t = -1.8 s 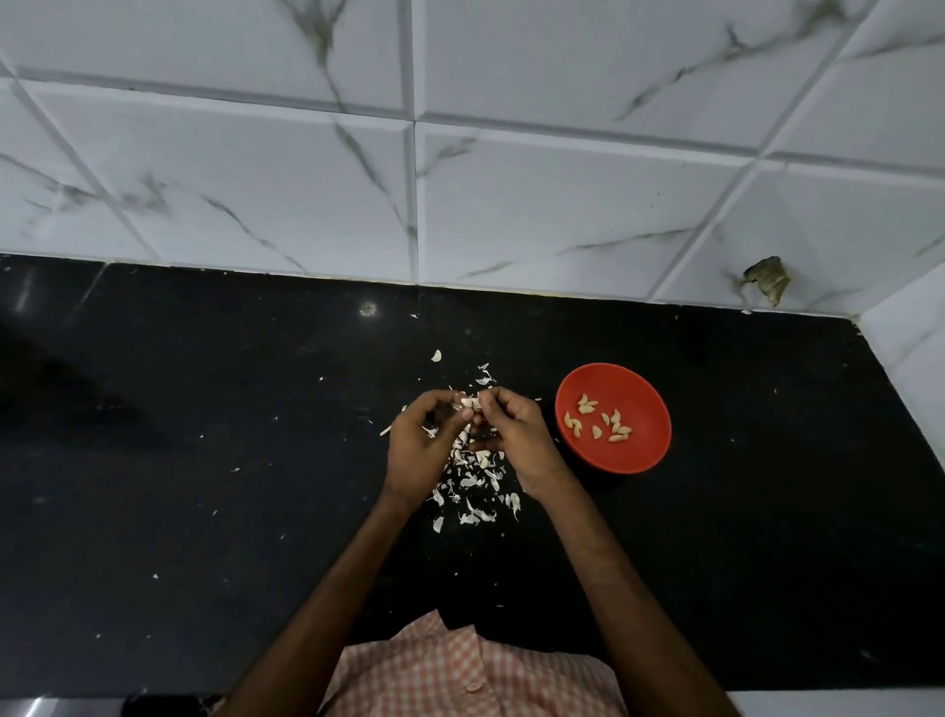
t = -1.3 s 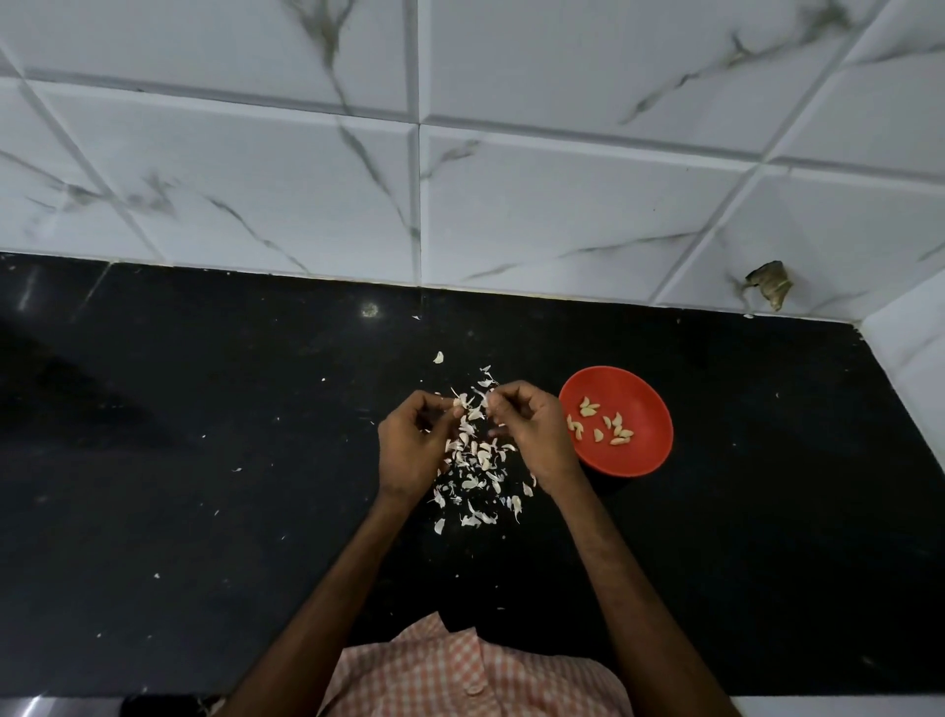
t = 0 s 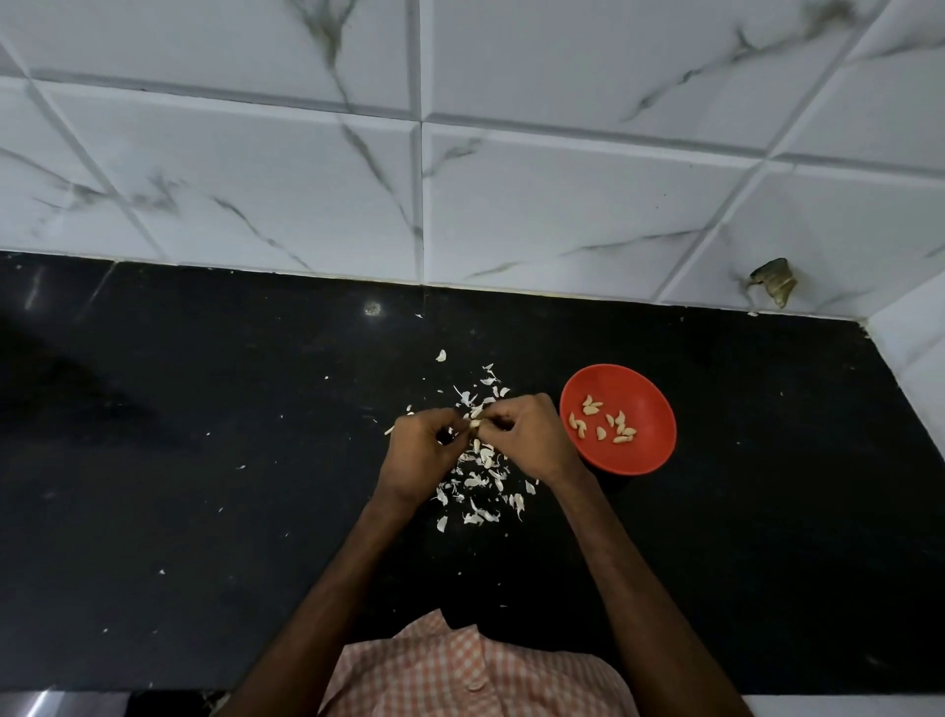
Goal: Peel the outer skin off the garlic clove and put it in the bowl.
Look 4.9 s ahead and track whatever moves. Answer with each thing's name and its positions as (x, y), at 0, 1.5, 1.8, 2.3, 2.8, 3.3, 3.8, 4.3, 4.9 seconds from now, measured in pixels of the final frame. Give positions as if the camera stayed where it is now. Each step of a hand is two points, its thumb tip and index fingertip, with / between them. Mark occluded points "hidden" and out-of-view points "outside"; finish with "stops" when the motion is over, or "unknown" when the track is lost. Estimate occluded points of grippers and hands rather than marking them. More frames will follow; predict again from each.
garlic clove: (474, 424) (476, 410) (478, 403) (470, 394) (459, 391) (466, 394) (471, 403) (470, 402) (463, 398)
left hand: (470, 432)/(470, 434) (472, 422)/(474, 406) (474, 415)/(474, 399) (461, 401)/(465, 386) (454, 400)/(451, 385) (458, 404)/(456, 399) (462, 404)/(467, 407) (459, 399)/(462, 401) (454, 394)/(452, 391)
right hand: (481, 423)/(475, 431) (480, 407)/(484, 407) (482, 401)/(482, 402) (487, 394)/(480, 399) (492, 404)/(488, 398) (475, 397)/(473, 383) (476, 401)/(472, 394) (478, 403)/(477, 390) (469, 402)/(468, 392)

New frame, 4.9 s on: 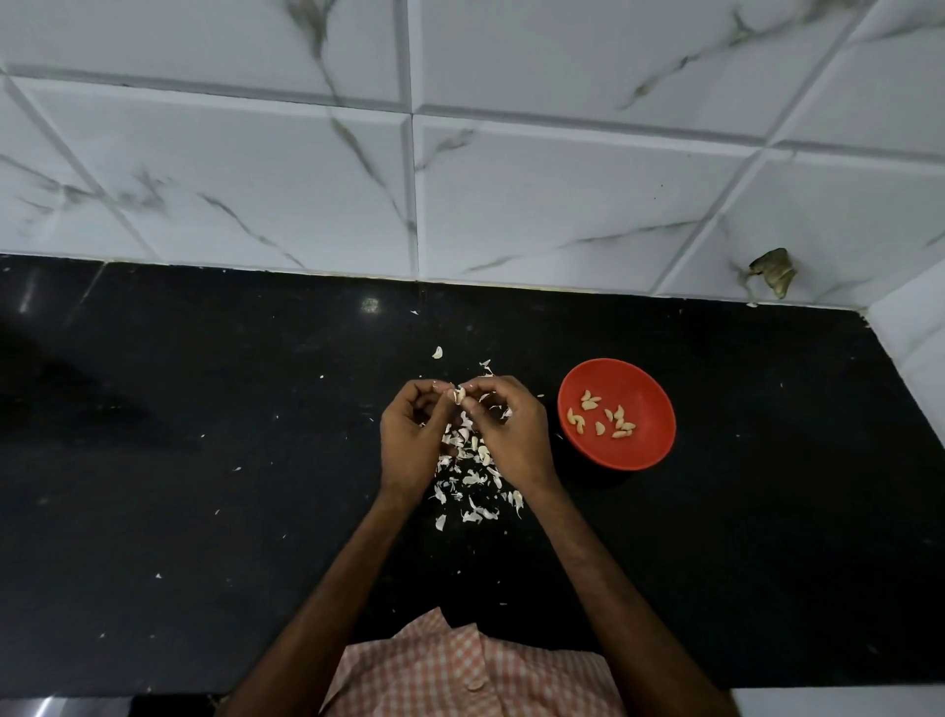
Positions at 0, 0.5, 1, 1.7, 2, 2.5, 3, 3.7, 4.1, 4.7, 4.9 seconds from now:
garlic clove: (459, 396) (461, 395) (467, 397) (461, 394) (466, 394) (462, 393) (463, 395) (464, 386) (466, 386) (445, 379) (433, 384)
left hand: (450, 392)/(448, 389) (442, 393)/(445, 390) (464, 400)/(467, 387) (457, 402)/(461, 394) (458, 398)/(466, 393) (458, 395)/(465, 392) (456, 398)/(469, 392) (458, 401)/(466, 388) (457, 398)/(462, 391) (449, 392)/(448, 387) (438, 397)/(431, 392)

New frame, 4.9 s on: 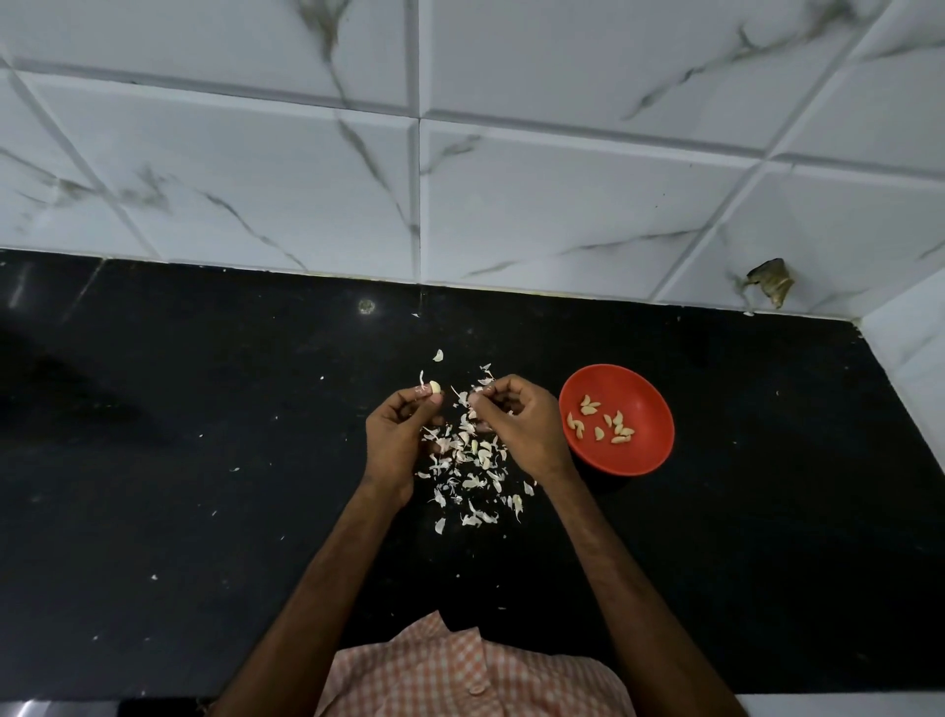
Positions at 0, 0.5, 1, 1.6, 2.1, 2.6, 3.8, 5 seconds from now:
garlic clove: (434, 387) (442, 401) (473, 401) (591, 379) (603, 455) stops
garlic clove: hidden hidden hidden hidden hidden (497, 450) (471, 411) (466, 418)
thin dry garlic stalk: hidden hidden (390, 428) (390, 428) (411, 412) (442, 424) hidden hidden
left hand: (441, 400)/(434, 395) (444, 411)/(438, 409) (475, 411)/(467, 407) (603, 378)/(593, 412) (444, 469)/(451, 437) (436, 442)/(430, 448) (453, 420)/(460, 430) (464, 423)/(464, 423)
right hand: (475, 398)/(480, 401) (480, 444)/(494, 430) (503, 399)/(490, 412) (663, 397)/(631, 386) (487, 480)/(462, 446) (489, 452)/(494, 448) (477, 414)/(479, 409) (476, 420)/(470, 422)

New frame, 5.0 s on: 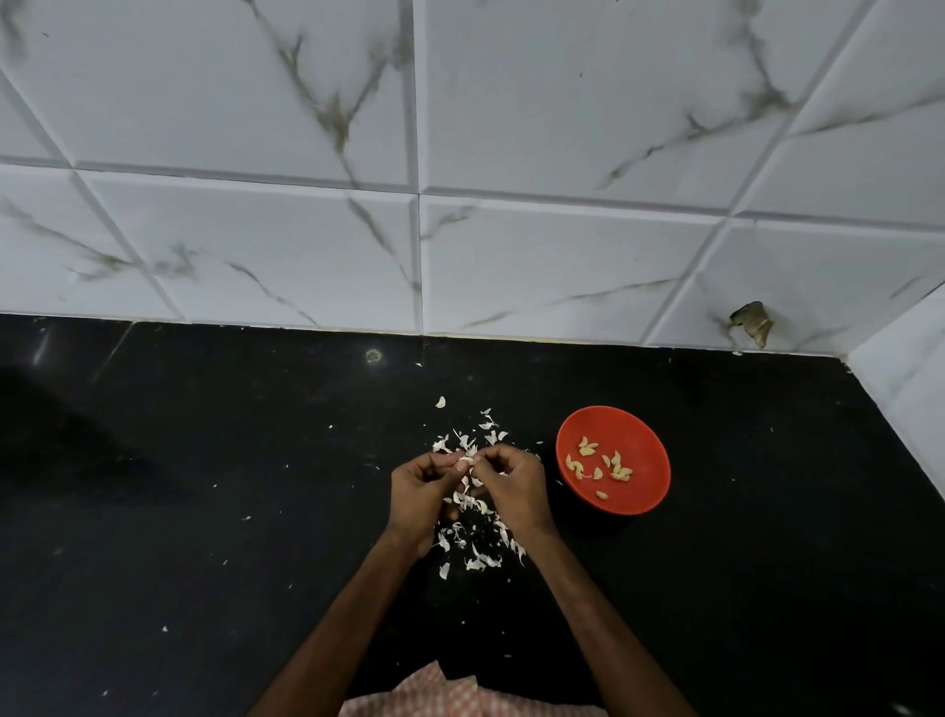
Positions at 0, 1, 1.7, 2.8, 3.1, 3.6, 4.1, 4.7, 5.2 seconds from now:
garlic clove: (467, 461) (460, 447) (451, 444) (457, 446) (452, 441) (457, 438) (457, 437) (452, 442) (456, 435)
left hand: (464, 466)/(465, 466) (448, 443)/(463, 458) (440, 435)/(451, 457) (450, 435)/(456, 470) (440, 428)/(446, 471) (455, 442)/(463, 468) (460, 440)/(475, 466) (448, 443)/(463, 465) (450, 439)/(450, 466)
right hand: (476, 462)/(470, 465) (472, 449)/(469, 453) (470, 451)/(468, 442) (467, 445)/(462, 444) (467, 444)/(458, 438) (466, 443)/(463, 440) (466, 445)/(464, 438) (457, 449)/(453, 438) (458, 443)/(458, 432)

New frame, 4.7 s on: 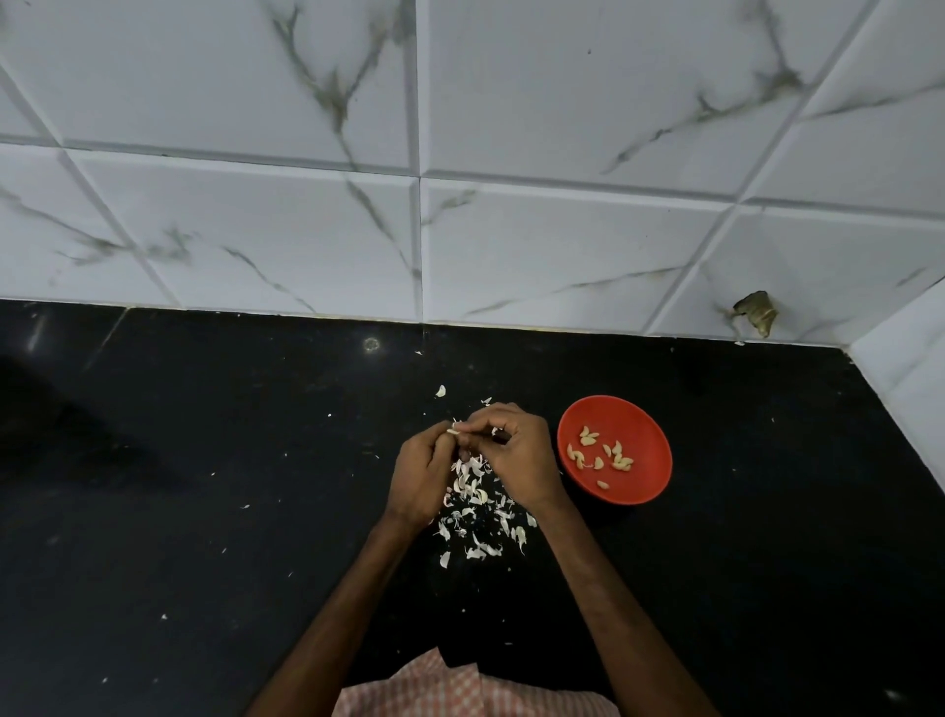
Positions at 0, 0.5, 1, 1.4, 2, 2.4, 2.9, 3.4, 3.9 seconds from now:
garlic clove: (453, 432) (458, 424) (474, 418) (475, 415) (472, 435) (466, 433) (467, 415) (449, 410) (456, 409)
left hand: (450, 432)/(465, 455) (452, 429)/(452, 455) (462, 432)/(457, 455) (464, 426)/(465, 416) (469, 445)/(468, 438) (467, 440)/(467, 436) (463, 422)/(470, 413) (448, 412)/(455, 400) (452, 421)/(452, 408)
right hand: (458, 438)/(455, 428) (460, 432)/(460, 422) (481, 422)/(479, 413) (481, 420)/(479, 415) (473, 444)/(474, 433) (483, 433)/(468, 433) (491, 423)/(472, 412) (484, 424)/(477, 422) (472, 435)/(476, 436)

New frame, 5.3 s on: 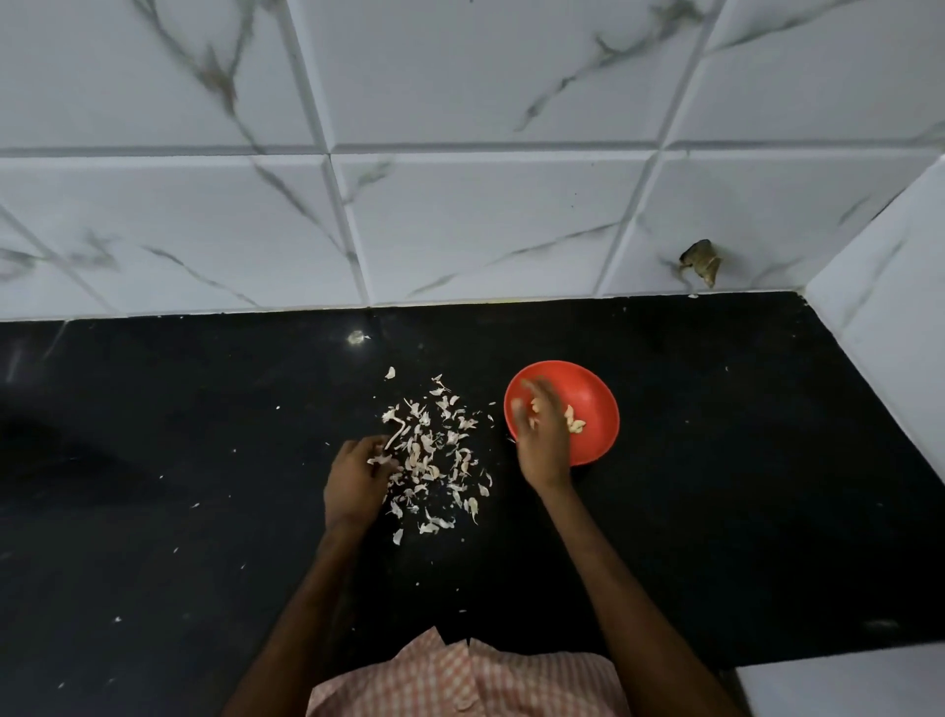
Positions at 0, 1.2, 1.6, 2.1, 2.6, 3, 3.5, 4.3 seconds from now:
garlic clove: hidden hidden (419, 440) (404, 449) (403, 441) (404, 435) (397, 429) (397, 416)
left hand: (395, 460)/(386, 438) (369, 482)/(367, 466) (383, 474)/(378, 473) (396, 448)/(405, 444) (398, 446)/(397, 439) (400, 444)/(400, 437) (388, 432)/(389, 425) (384, 421)/(386, 417)
right hand: (518, 399)/(520, 383) (422, 451)/(414, 438) (419, 448)/(417, 440) (408, 456)/(408, 451) (411, 449)/(409, 447) (407, 442)/(406, 441) (408, 431)/(404, 430) (409, 416)/(403, 417)

